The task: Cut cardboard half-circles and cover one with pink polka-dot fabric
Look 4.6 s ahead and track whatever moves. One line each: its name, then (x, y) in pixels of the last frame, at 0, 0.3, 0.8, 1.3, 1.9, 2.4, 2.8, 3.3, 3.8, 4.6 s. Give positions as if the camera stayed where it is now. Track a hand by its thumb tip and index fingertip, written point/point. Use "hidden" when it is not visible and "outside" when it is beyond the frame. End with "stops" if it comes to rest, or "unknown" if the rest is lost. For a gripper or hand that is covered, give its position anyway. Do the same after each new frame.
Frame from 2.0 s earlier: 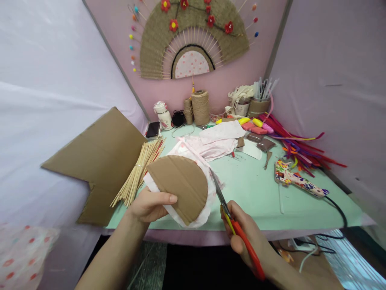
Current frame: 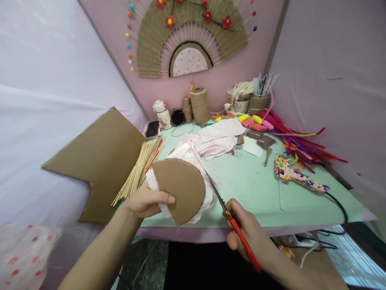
brown cardboard half-circle: (180, 188) (181, 189) (179, 190) (180, 185) (181, 180) (184, 182) (185, 182) (184, 185) (185, 184) (191, 182)
pink polka-dot fabric: (190, 154) (190, 155) (189, 154) (191, 152) (193, 149) (197, 148) stops
red-handled scissors: (230, 217) (229, 215) (229, 216) (231, 218) (231, 214) (233, 211) (236, 211) (238, 214) (238, 213) (242, 213)
right hand: (216, 229)/(233, 222) (214, 224)/(233, 219) (217, 228)/(232, 223) (221, 234)/(234, 222) (229, 231)/(231, 219) (244, 235)/(229, 216) (245, 233)/(233, 217) (253, 241)/(233, 219) (255, 242)/(235, 218) (238, 227)/(242, 219)

